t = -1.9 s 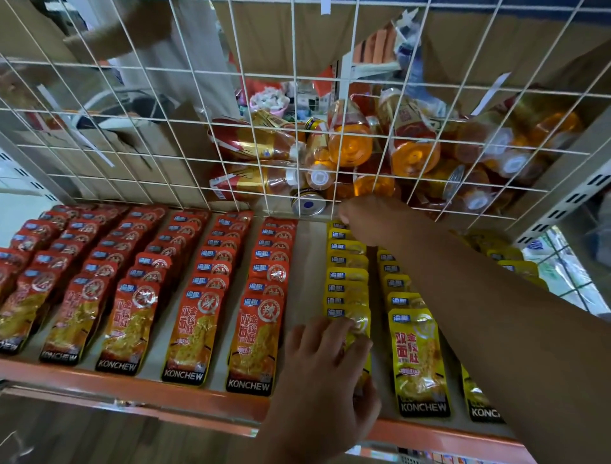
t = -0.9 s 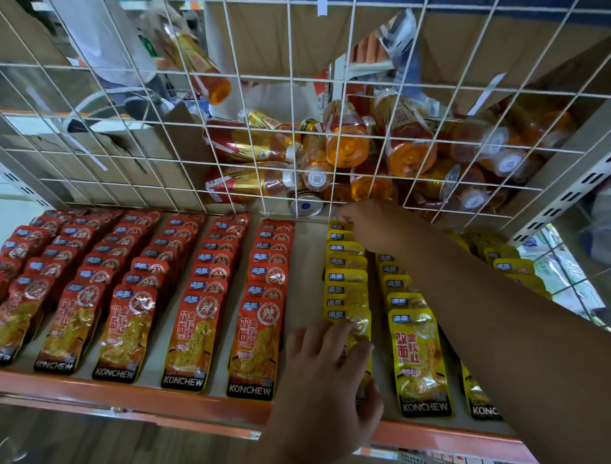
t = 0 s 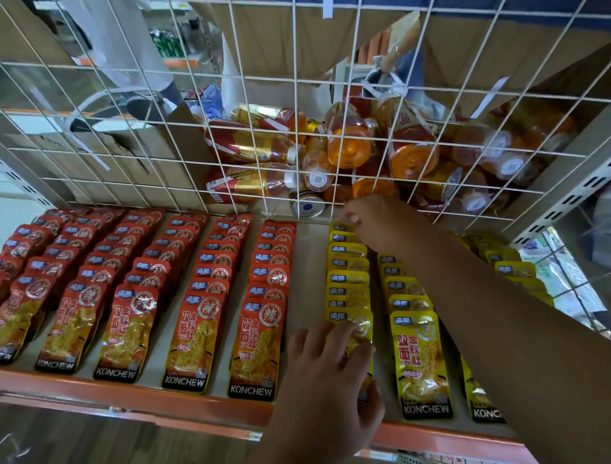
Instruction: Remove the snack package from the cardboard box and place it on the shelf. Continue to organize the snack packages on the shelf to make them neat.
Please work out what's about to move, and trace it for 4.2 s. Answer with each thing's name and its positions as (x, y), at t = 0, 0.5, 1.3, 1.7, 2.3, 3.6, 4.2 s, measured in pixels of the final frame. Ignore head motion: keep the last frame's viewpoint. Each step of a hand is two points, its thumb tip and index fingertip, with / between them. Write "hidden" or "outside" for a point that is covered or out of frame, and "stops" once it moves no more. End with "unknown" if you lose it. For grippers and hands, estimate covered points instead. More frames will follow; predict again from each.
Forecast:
right hand: (363, 223)/(344, 221) (361, 236)/(343, 232) (362, 230)/(344, 226) (358, 233)/(341, 228) (359, 237)/(343, 234) (357, 256)/(355, 260) (358, 259)/(354, 266)

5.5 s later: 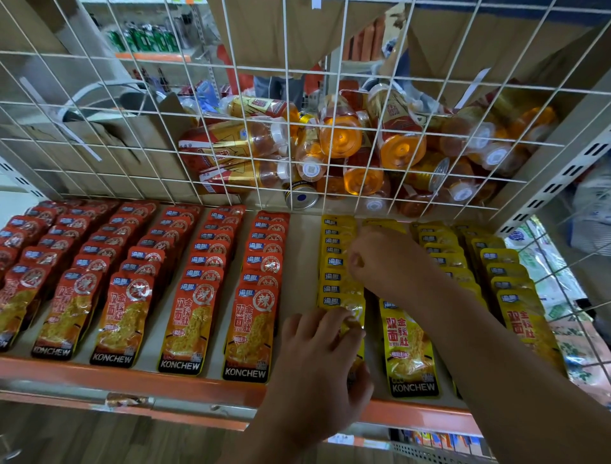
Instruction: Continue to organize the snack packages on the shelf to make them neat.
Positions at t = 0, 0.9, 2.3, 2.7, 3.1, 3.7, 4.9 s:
left hand: (366, 369)/(361, 337) (365, 369)/(360, 336) (364, 369)/(362, 334) (363, 367)/(360, 335) (363, 367)/(359, 335) (367, 361)/(354, 312) (368, 365)/(356, 314)
right hand: (354, 257)/(358, 269) (361, 261)/(357, 271) (348, 277)/(345, 283) (355, 274)/(349, 284) (358, 274)/(353, 284) (370, 257)/(368, 262) (366, 260)/(363, 268)

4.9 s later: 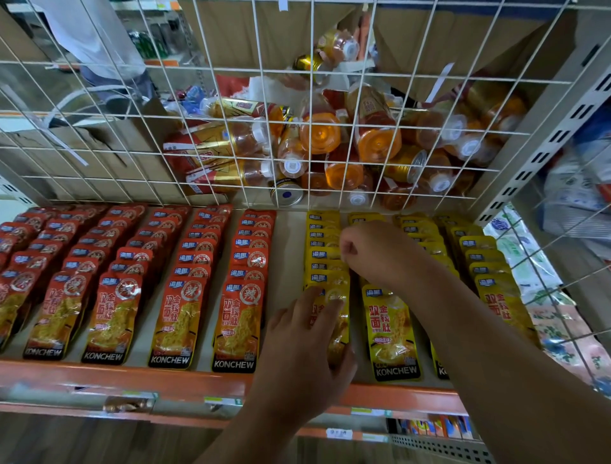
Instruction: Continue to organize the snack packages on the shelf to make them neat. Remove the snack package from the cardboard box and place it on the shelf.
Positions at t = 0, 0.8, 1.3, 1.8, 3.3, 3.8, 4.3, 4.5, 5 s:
row of yellow snack packets: (380, 292) (380, 292) (414, 259) (405, 259) (396, 269) (394, 270) (395, 275) stops
left hand: (352, 351)/(340, 303) (396, 363)/(397, 324) (400, 368)/(404, 330) (400, 369)/(403, 331) (398, 369)/(400, 331) (397, 367)/(399, 331) (398, 366)/(404, 335) stops
right hand: (349, 251)/(346, 259) (388, 233)/(379, 230) (384, 218)/(374, 216) (386, 216)/(378, 212) (382, 221)/(376, 213) (387, 225)/(380, 229) (385, 239)/(378, 244) (386, 241)/(378, 243) (397, 249)/(389, 259)

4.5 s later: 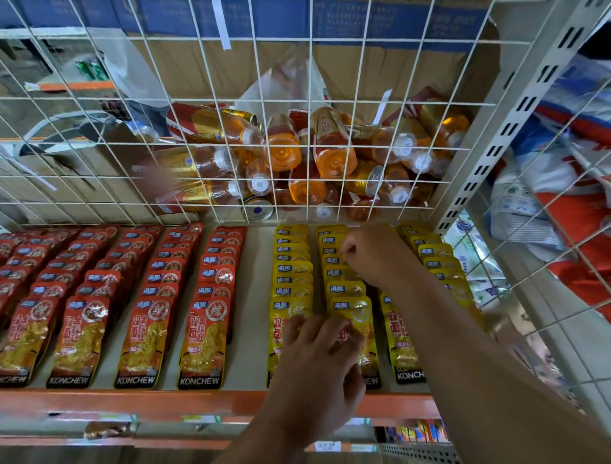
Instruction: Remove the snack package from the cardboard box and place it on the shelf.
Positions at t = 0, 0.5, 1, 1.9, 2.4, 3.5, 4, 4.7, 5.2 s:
row of yellow snack packets: (387, 299) (387, 299) (387, 299) (387, 299) (387, 299) (387, 299) (410, 285) (404, 285) (402, 286)
left hand: (357, 374)/(362, 345) (354, 370)/(360, 346) (353, 371)/(360, 346) (351, 366)/(354, 350) (350, 366)/(352, 348) (413, 374)/(416, 357) stops
right hand: (348, 253)/(341, 255) (356, 260)/(349, 270) (349, 279)/(344, 280) (362, 288)/(359, 299) (363, 280)/(361, 288) (408, 240)/(396, 241) unknown

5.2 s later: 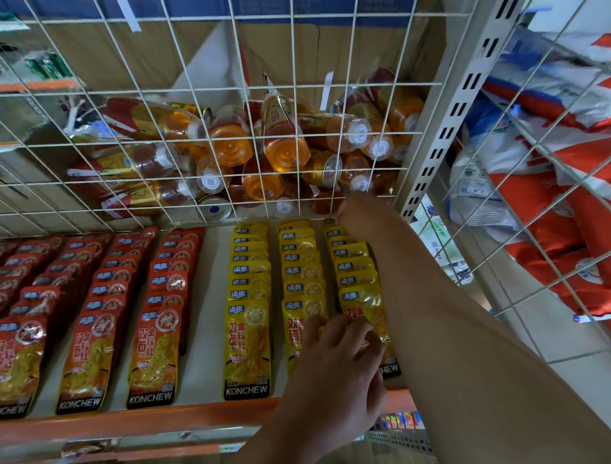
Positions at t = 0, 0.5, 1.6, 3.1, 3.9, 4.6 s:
left hand: (375, 374)/(376, 351) (375, 373)/(375, 350) (374, 371)/(373, 352) (373, 373)/(370, 366) (376, 375)/(379, 361) (439, 385)/(450, 343)
right hand: (346, 215)/(339, 217) (346, 214)/(341, 219) (344, 231)/(340, 235) (359, 237)/(357, 245) (420, 217)/(400, 216) (419, 236)/(404, 227)

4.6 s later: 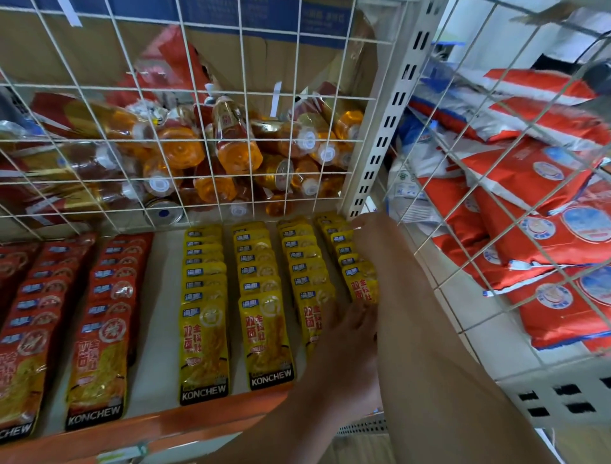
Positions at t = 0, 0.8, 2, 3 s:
left hand: (384, 363)/(392, 325) (380, 361)/(384, 327) (383, 365)/(384, 343) (381, 368)/(382, 345)
right hand: (364, 233)/(351, 226) (367, 237)/(358, 239) (336, 267)/(359, 244) (347, 278)/(359, 246)

